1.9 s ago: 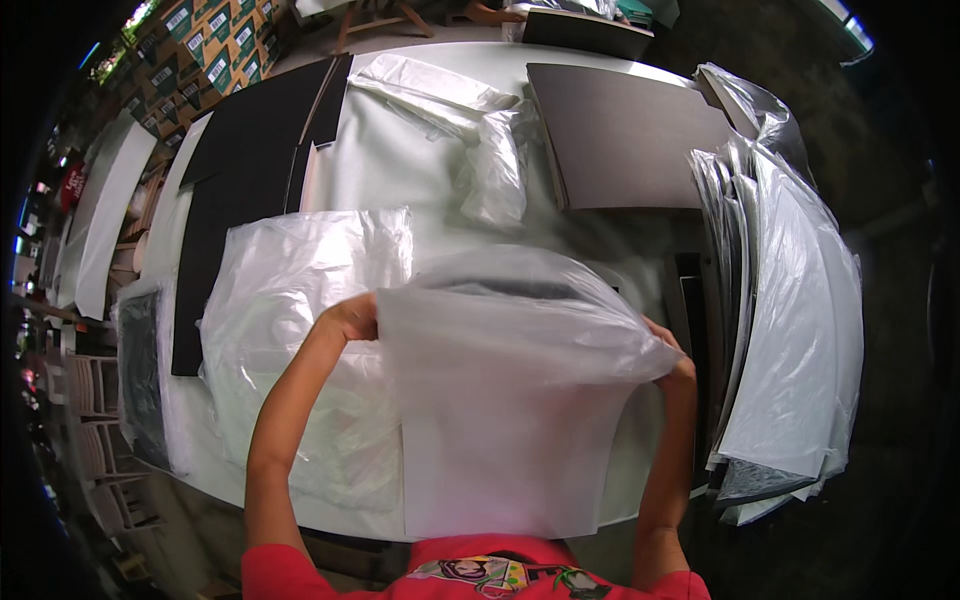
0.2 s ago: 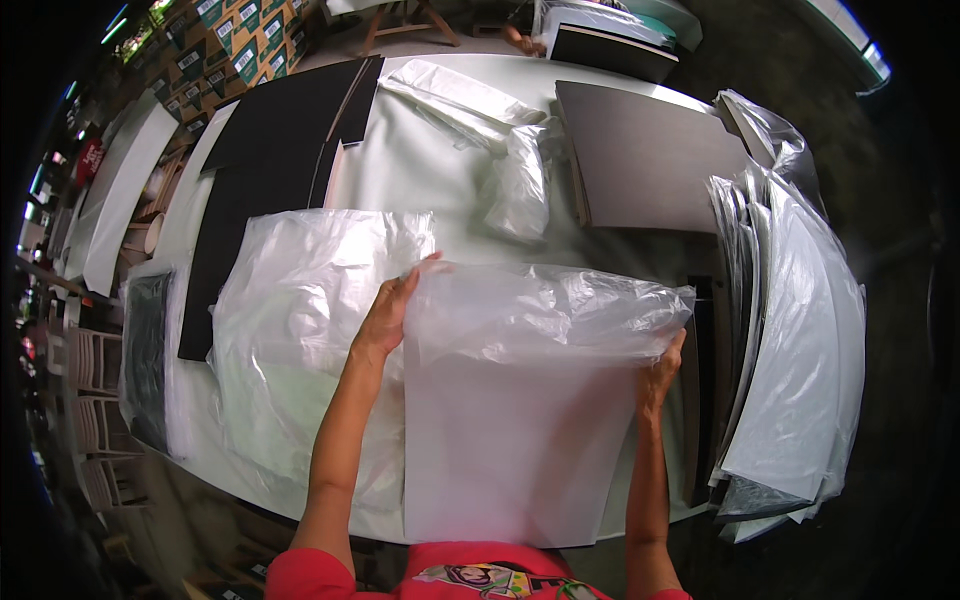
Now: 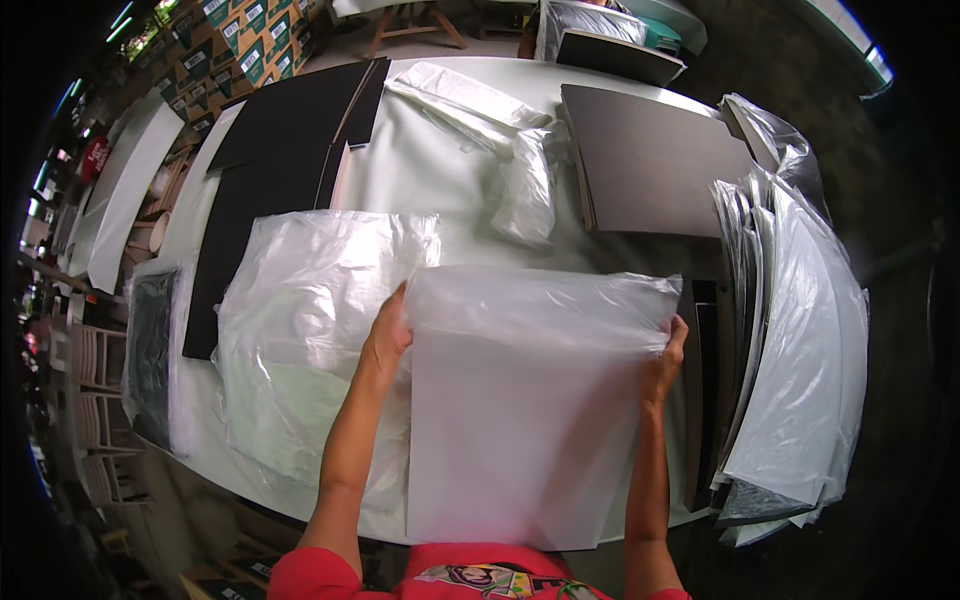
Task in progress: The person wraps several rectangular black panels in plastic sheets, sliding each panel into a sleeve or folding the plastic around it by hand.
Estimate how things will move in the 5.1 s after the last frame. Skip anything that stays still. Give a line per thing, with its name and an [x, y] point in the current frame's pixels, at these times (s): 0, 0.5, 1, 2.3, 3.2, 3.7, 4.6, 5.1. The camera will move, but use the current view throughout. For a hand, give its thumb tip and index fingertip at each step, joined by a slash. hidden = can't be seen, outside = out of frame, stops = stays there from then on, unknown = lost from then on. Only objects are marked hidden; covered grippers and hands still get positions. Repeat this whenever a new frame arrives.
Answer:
white-faced panel with black back: [528, 402] [539, 413] [548, 419] [794, 312] [803, 351] stops
clear plastic sleeve: [540, 310] [549, 358] [558, 374] [798, 292] [800, 339] stops
clear plastic sleeve: [322, 360] [322, 360] [322, 360] [322, 360] [336, 351] [343, 349] [350, 379] [335, 392]
left hand: [421, 281]/[444, 281] [460, 418]/[421, 367] [426, 435]/[421, 411] [425, 417]/[352, 387] [402, 330]/[384, 303] [359, 295]/[351, 291] [318, 335]/[335, 330] [255, 382]/[278, 370]
right hand: [661, 333]/[670, 326] [644, 436]/[641, 431] [648, 474]/[657, 462] [831, 469]/[833, 466] [407, 299]/[426, 258] [390, 280]/[392, 273] [350, 379]/[357, 360] [297, 389]/[298, 383]

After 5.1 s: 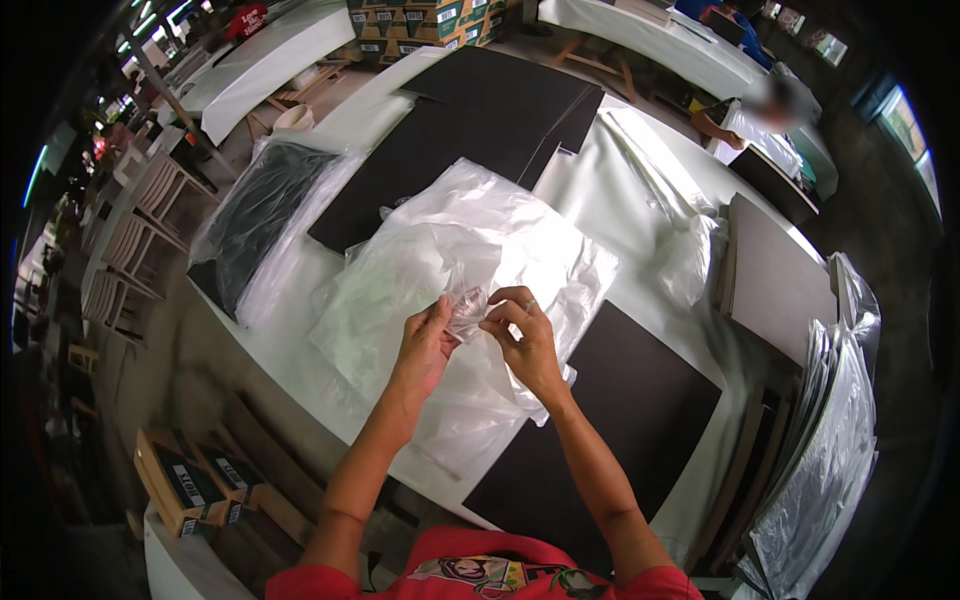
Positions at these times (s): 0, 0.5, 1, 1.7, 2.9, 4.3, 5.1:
clear plastic sleeve: [468, 345] [464, 338] [461, 348] [461, 346] [458, 349] outside outside
left hand: [448, 297]/[470, 297] [435, 301]/[456, 295] [439, 309]/[455, 310] [432, 309]/[454, 303] [419, 310]/[442, 292] [642, 570]/[665, 541] [646, 599]/[638, 586]
right hand: [486, 324]/[495, 320] [468, 326]/[480, 320] [464, 343]/[480, 324] [482, 318]/[493, 317] [490, 342]/[482, 335] [640, 583]/[644, 581] [709, 589]/[715, 582]

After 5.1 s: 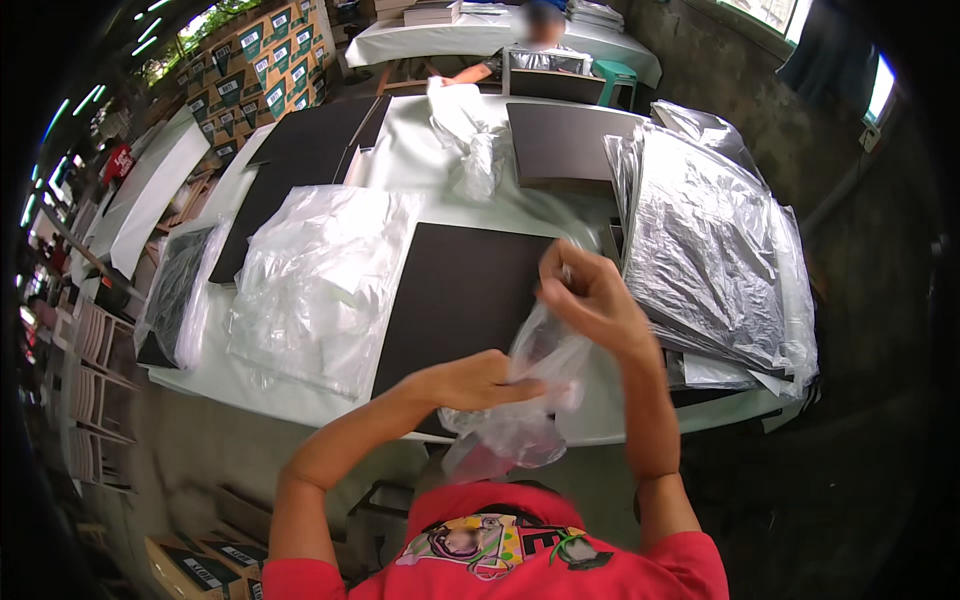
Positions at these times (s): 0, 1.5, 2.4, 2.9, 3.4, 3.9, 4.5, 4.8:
black panel with white back: [468, 322] [468, 322] [468, 322] [468, 322] [468, 322] [474, 315] [468, 296] [475, 322]
clear plastic sleeve: [533, 382] [380, 212] [448, 251] [477, 262] [482, 251] [478, 238] [478, 214] [481, 240]
left hand: [527, 395]/[516, 389] [256, 183]/[268, 139] [348, 240]/[357, 218] [389, 255]/[404, 226] [394, 253]/[408, 223] [415, 227]/[424, 206] [394, 200]/[411, 203] [389, 245]/[405, 252]
right hand: [526, 306]/[542, 305] [529, 232]/[513, 250] [541, 268]/[541, 260] [564, 274]/[565, 257] [567, 256]/[575, 237] [560, 267]/[556, 259] [557, 229]/[552, 227] [567, 257]/[562, 261]

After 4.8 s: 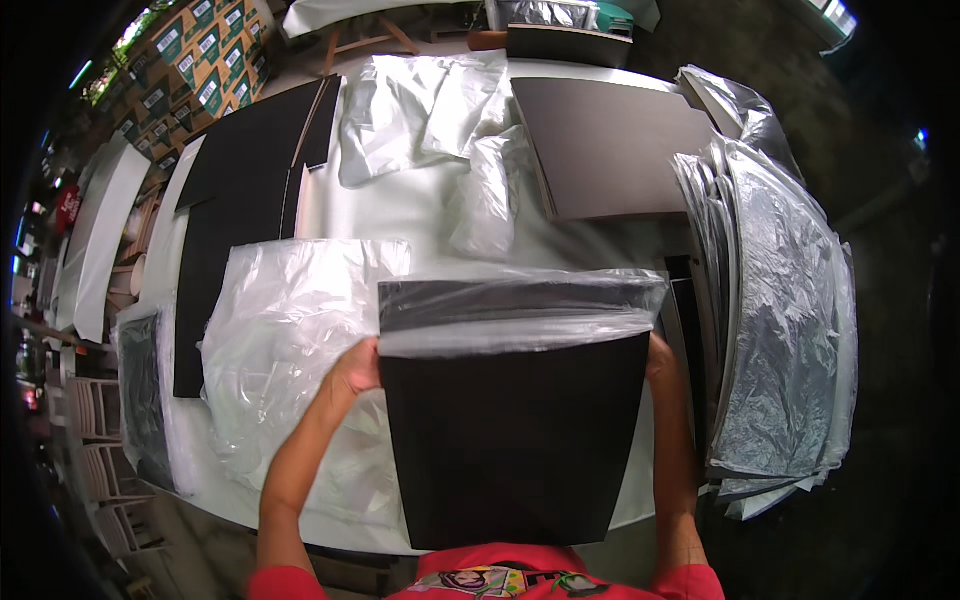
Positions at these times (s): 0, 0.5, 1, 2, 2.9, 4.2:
black panel with white back: [513, 405] [521, 410] [516, 413] [543, 434] [625, 558] [790, 320]
clear plastic sleeve: [518, 312] [528, 351] [520, 344] [552, 387] [612, 526] [790, 307]
clear plastic sleeve: [297, 367] [297, 367] [297, 367] [297, 367] [297, 367] [323, 424]
left hand: [392, 336]/[417, 343] [396, 397]/[401, 354] [392, 392]/[384, 375] [424, 419]/[424, 393] outside [256, 332]/[313, 305]
right hand: [625, 324]/[614, 320] [657, 398]/[659, 355] [611, 394]/[638, 374] [654, 475]/[664, 459] [582, 572]/[593, 568] [439, 409]/[479, 311]

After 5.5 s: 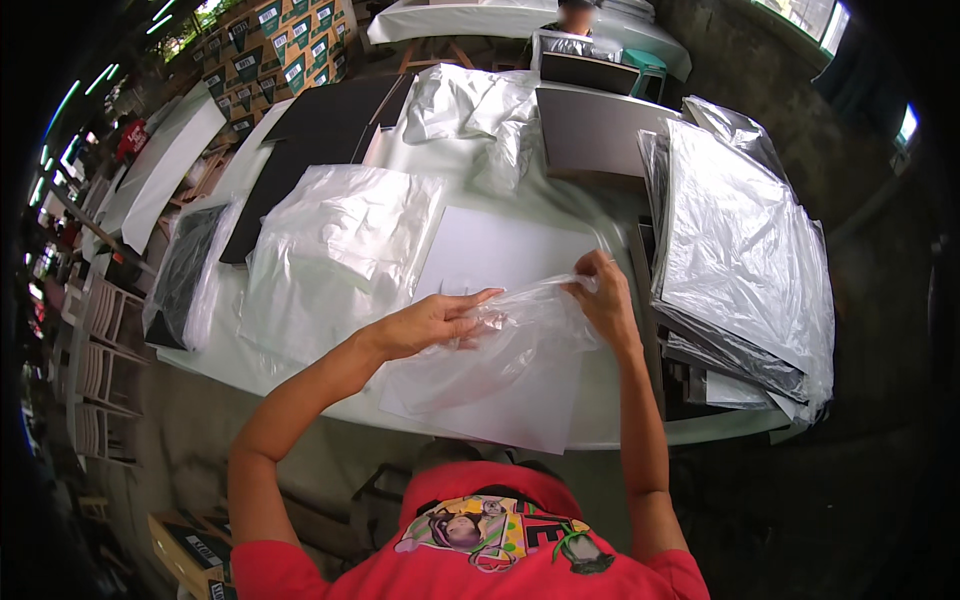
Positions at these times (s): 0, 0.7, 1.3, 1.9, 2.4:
clear plastic sleeve: [495, 348] [439, 373] [489, 338] [523, 313] [497, 341]
left hand: [473, 324]/[492, 297] [389, 340]/[401, 316] [425, 303]/[443, 297] [472, 297]/[483, 263] [483, 341]/[493, 331]
right hand: [560, 289]/[574, 265] [500, 319]/[493, 317] [564, 308]/[559, 306] [483, 309]/[472, 290] [499, 255]/[508, 247]

